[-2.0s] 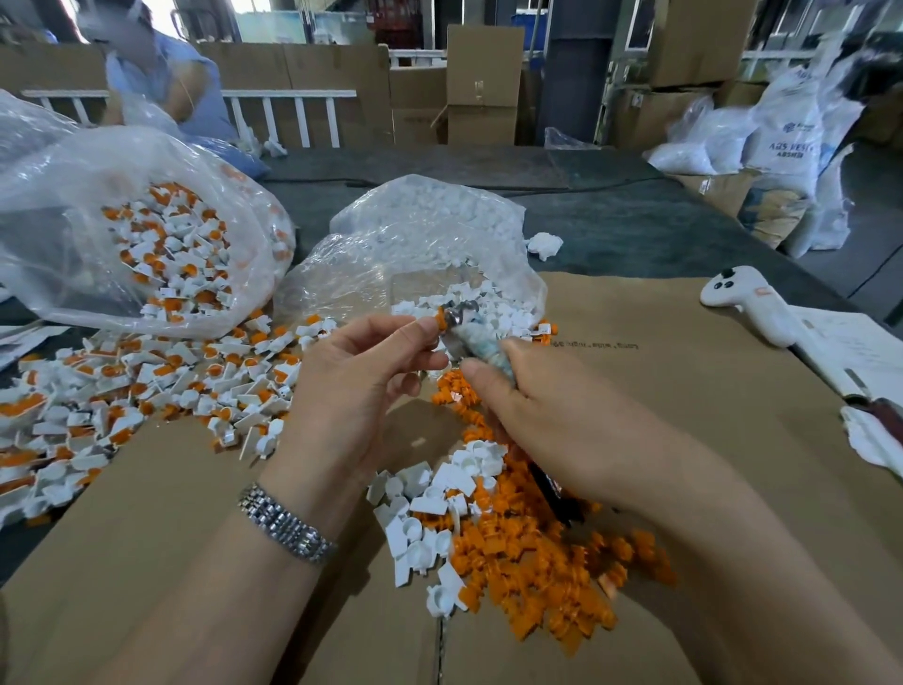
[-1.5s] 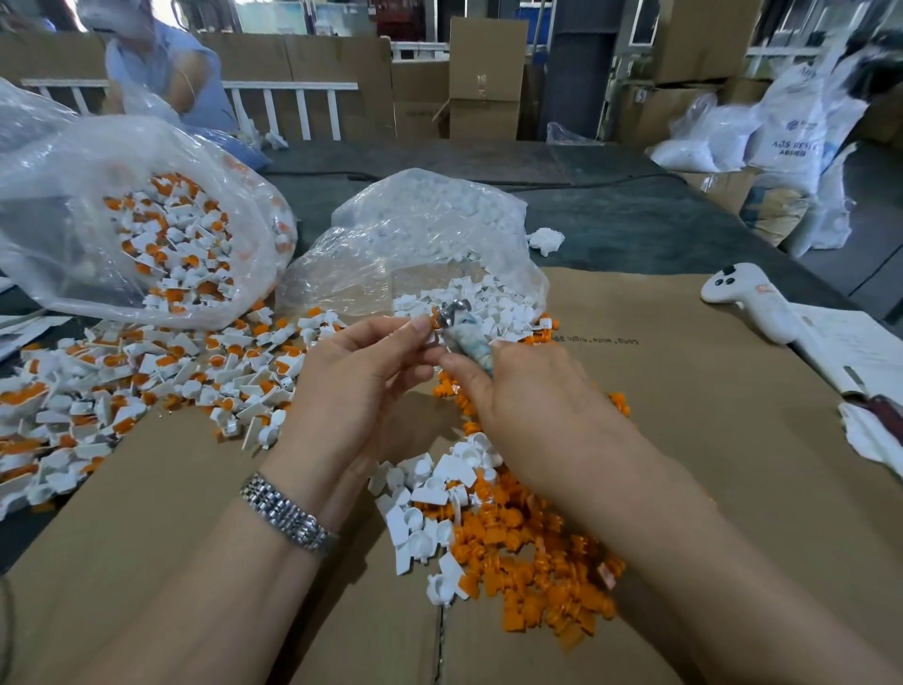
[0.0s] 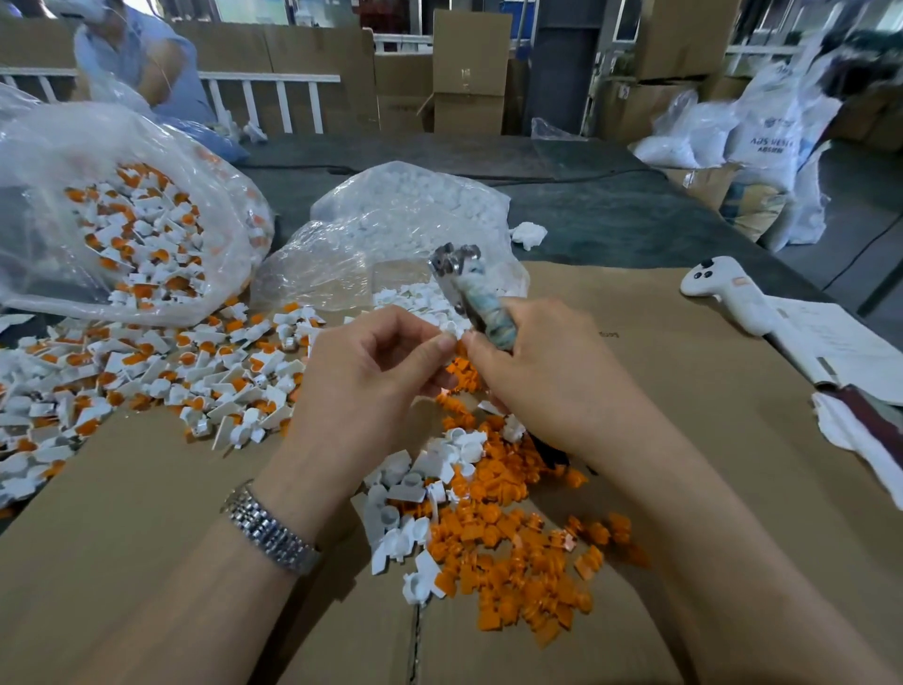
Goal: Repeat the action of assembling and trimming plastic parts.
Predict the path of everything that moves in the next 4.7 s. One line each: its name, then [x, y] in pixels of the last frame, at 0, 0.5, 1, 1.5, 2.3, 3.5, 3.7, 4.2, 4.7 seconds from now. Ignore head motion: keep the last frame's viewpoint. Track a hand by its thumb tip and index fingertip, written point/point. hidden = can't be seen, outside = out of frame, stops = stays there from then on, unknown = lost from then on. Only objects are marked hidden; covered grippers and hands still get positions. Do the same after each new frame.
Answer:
cutting pliers with red and black handles: [504, 339] [553, 311] [553, 383] [562, 402] [587, 456] stops
assembled white and orange plastic part: [456, 343] [433, 324] [440, 345] [429, 353] [421, 363] [409, 366] [409, 377] hidden hidden
left hand: [448, 342]/[446, 347] [420, 316]/[428, 324] [432, 336]/[435, 347] [423, 345]/[422, 358] [421, 349]/[430, 363] [404, 342]/[412, 360] [411, 363]/[416, 380] [313, 327]/[319, 306] [414, 383]/[431, 373]
right hand: [461, 325]/[485, 354] [494, 283]/[524, 315] [492, 358]/[542, 352] [440, 361]/[434, 349] [443, 363]/[422, 357] [422, 370]/[414, 363] [421, 391]/[410, 389] [508, 367]/[496, 368] [486, 406]/[477, 401]

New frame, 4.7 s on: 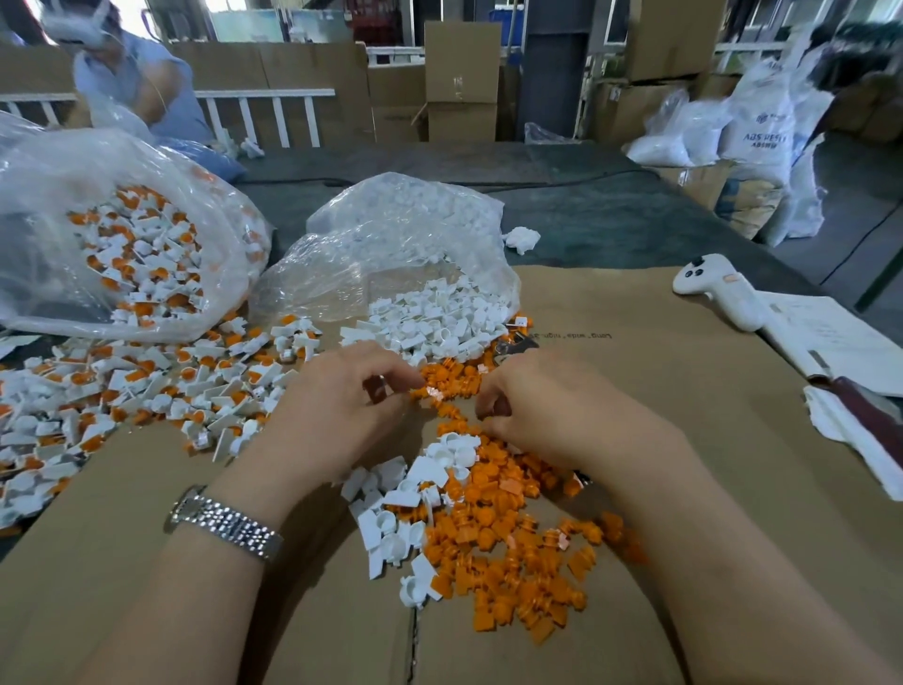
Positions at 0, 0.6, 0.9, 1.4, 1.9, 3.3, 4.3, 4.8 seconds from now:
cutting pliers with red and black handles: [564, 395] [564, 395] [564, 395] [564, 395] [564, 395] [553, 396] [506, 384] [475, 384]
white plastic piece: hidden [458, 429] [439, 407] [427, 360] [416, 342] [407, 344] [396, 323] [399, 329]
orange plastic insert: hidden hidden [462, 363] [442, 349] [430, 335] [416, 336] [404, 320] [406, 324]
left hand: [409, 390]/[425, 380] [458, 432]/[474, 411] [438, 385]/[440, 374] [417, 368]/[438, 348] [412, 347]/[425, 327] [408, 337]/[406, 331] [396, 322]/[399, 321] [397, 326]/[397, 330]
right hand: [481, 411]/[472, 406] [467, 360]/[476, 359] [454, 362]/[469, 360] [451, 344]/[443, 341] [429, 336]/[424, 325] [482, 364]/[537, 348] [462, 364]/[476, 395] [418, 360]/[466, 406]

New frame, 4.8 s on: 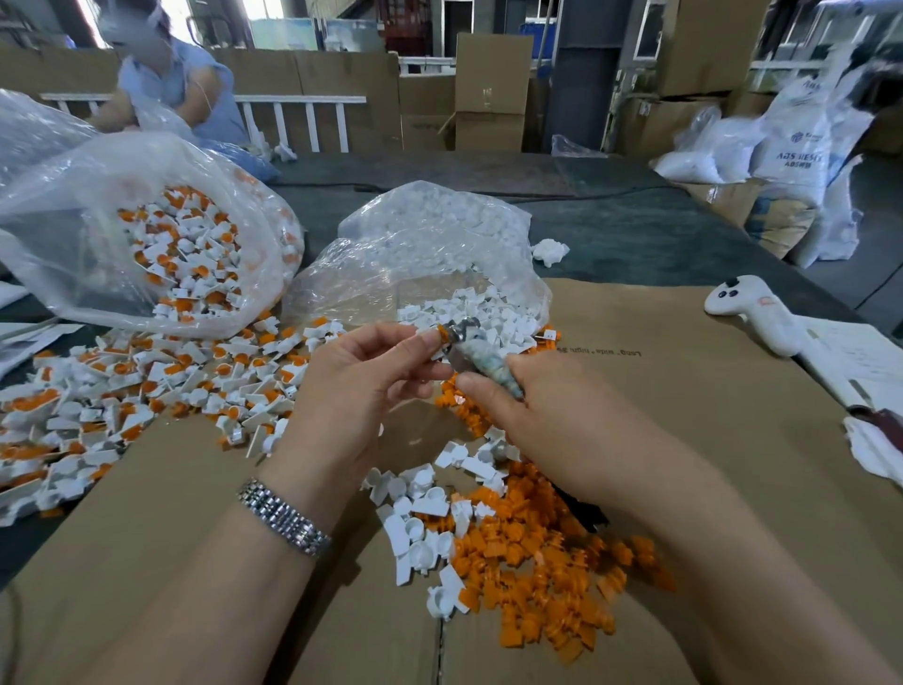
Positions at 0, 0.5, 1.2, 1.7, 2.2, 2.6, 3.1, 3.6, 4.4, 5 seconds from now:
cutting pliers with red and black handles: [519, 398] [518, 401] [592, 389] [587, 396] [637, 401] stops
white plastic piece: hidden hidden hidden hidden hidden [515, 443] [482, 418] [459, 395] [466, 362] [458, 349]
orange plastic insert: hidden hidden hidden hidden [484, 377] [534, 347] [515, 358] [468, 381] [476, 358] [469, 361]
left hand: [435, 335]/[433, 338] [412, 325]/[414, 329] [421, 376]/[419, 365] [455, 396]/[453, 389] [485, 389]/[473, 386] [522, 437]/[521, 419] [480, 401]/[495, 386] [456, 380]/[464, 351] [470, 371]/[471, 343] [465, 366]/[467, 347]
right hand: [456, 370]/[501, 419] [454, 358]/[501, 421] [528, 362]/[581, 373] [525, 379]/[580, 388] [486, 370]/[484, 368] [542, 331]/[532, 331] [524, 347]/[518, 343] [475, 377]/[468, 374] [480, 352]/[483, 350] [472, 345]/[480, 353]

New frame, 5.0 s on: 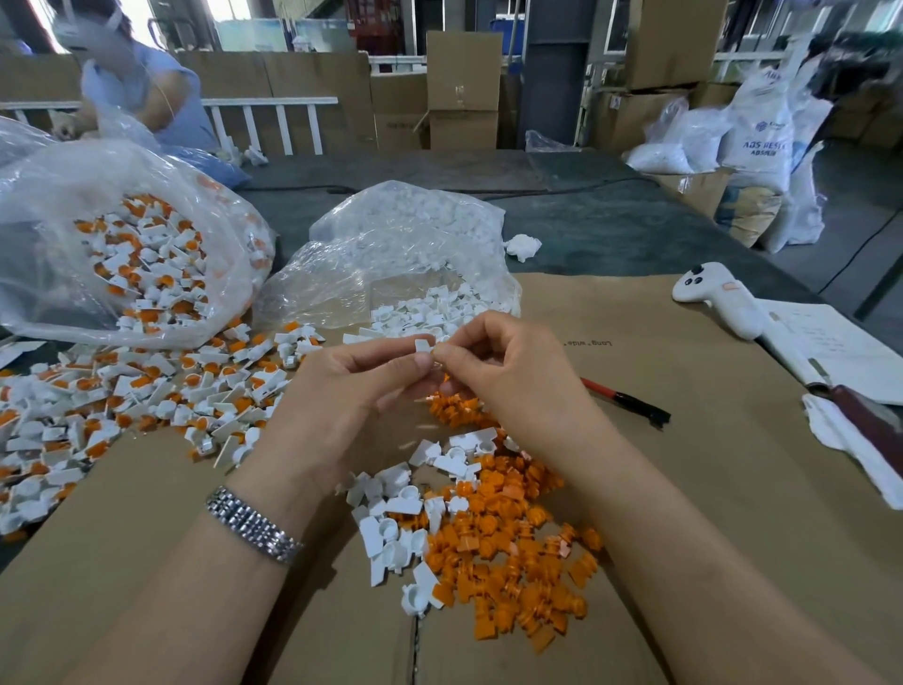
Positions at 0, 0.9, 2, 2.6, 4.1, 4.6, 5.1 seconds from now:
cutting pliers with red and black handles: [595, 388] [595, 388] [514, 374] [486, 395] [467, 398] [526, 359] [551, 398]
white plastic piece: [423, 347] [425, 365] [392, 330] [393, 332] [393, 331] [397, 339] [409, 354]
orange plastic insert: [436, 359] [435, 360] [397, 323] [398, 327] [398, 325] [403, 330] [418, 348]
left hand: [430, 364]/[434, 345] [427, 369]/[426, 367] [388, 324]/[391, 320] [393, 329]/[387, 327] [393, 338]/[394, 342] [389, 322]/[392, 329] [394, 340]/[406, 348]
right hand: [438, 344]/[446, 351] [434, 370]/[426, 344] [475, 363]/[489, 401] [434, 375]/[467, 416] [415, 368]/[469, 418] [481, 321]/[510, 385] [499, 391]/[552, 385]

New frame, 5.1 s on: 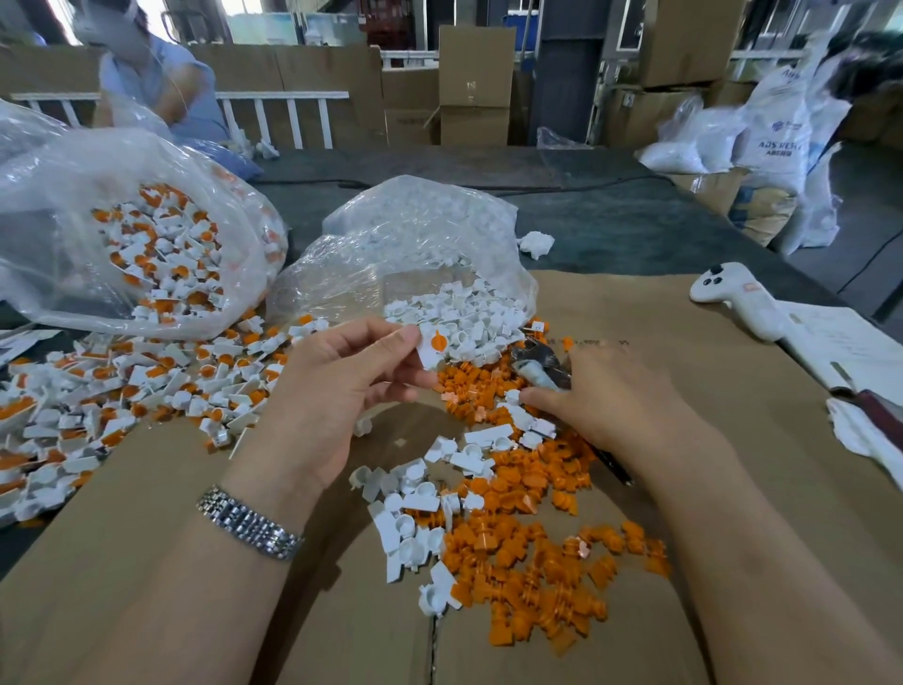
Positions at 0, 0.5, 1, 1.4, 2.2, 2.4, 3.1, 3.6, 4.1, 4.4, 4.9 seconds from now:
cutting pliers with red and black handles: [571, 395] [637, 407] stops
white plastic piece: [429, 347] [447, 362] [438, 364] [430, 376] [434, 348] [436, 352] [440, 351] [432, 331] [440, 338] [460, 350] [445, 335]
orange plastic insert: [439, 342] [458, 352] [448, 359] [437, 382] [442, 343] [444, 349] [451, 354] [438, 345] [440, 354] [444, 352] [452, 349]
left hand: [415, 333]/[425, 342] [440, 341]/[443, 349] [425, 343]/[432, 357] [436, 350]/[436, 357] [429, 357]/[443, 346] [443, 364]/[450, 361] [451, 371]/[449, 372] [439, 367]/[446, 329] [446, 364]/[440, 364] [467, 366]/[461, 359] [458, 360]/[454, 349]
right hand: [516, 388]/[570, 383] [455, 355]/[462, 353] [461, 362]/[457, 344] [446, 390]/[446, 373] [454, 347]/[452, 341] [452, 354]/[449, 347] [462, 362]/[453, 349] [465, 353]/[470, 323] [445, 358]/[459, 362] [468, 343]/[489, 396] [466, 347]/[461, 339]

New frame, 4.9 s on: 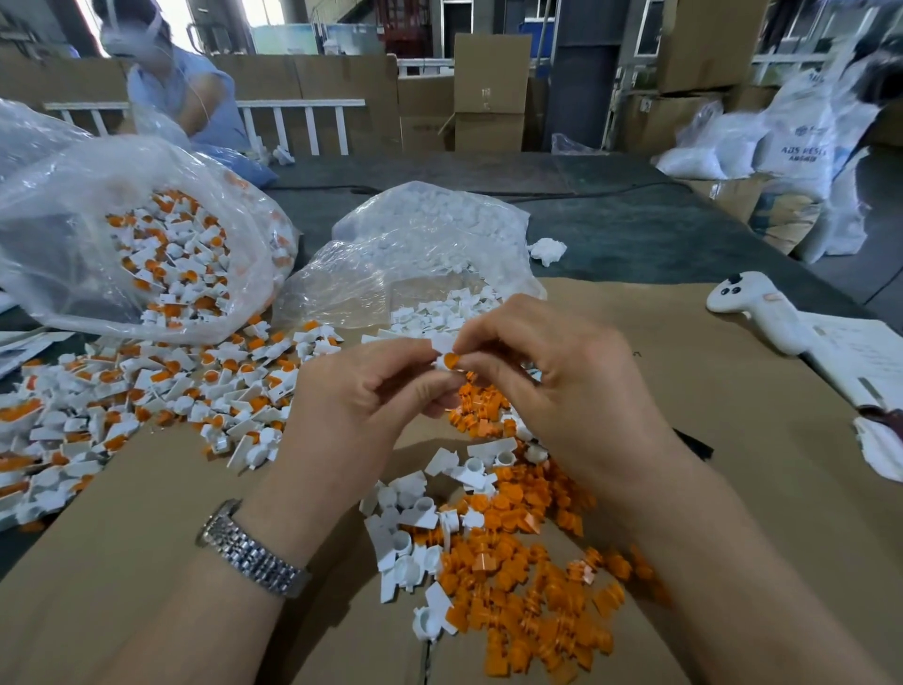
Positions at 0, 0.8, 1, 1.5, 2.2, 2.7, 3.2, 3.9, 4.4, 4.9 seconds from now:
white plastic piece: [444, 346] [431, 337] [436, 338] [411, 340] hidden hidden hidden hidden hidden hidden
orange plastic insert: [451, 360] [433, 353] [435, 355] [417, 349] hidden hidden hidden hidden hidden hidden
white plastic piece: hidden hidden hidden hidden hidden [453, 459] [448, 376] [448, 359] [454, 371] [451, 355]
orange plastic insert: hidden hidden hidden hidden hidden hidden [485, 351] [458, 362] [465, 364] [464, 352]
left hand: [457, 372]/[454, 360] [439, 374]/[453, 342] [441, 373]/[451, 345] [425, 364]/[423, 371] [447, 418]/[455, 416] [462, 467]/[467, 447] [447, 392]/[450, 364] [438, 373]/[444, 331] [448, 384]/[447, 369] [468, 375]/[452, 332]
right hand: [466, 358]/[462, 350] [461, 353]/[469, 322] [457, 352]/[455, 323] [478, 342]/[466, 316] [530, 480]/[531, 460] [517, 400]/[515, 392] [489, 347]/[487, 341] [473, 355]/[464, 356] [471, 361]/[468, 360] [471, 352]/[468, 343]

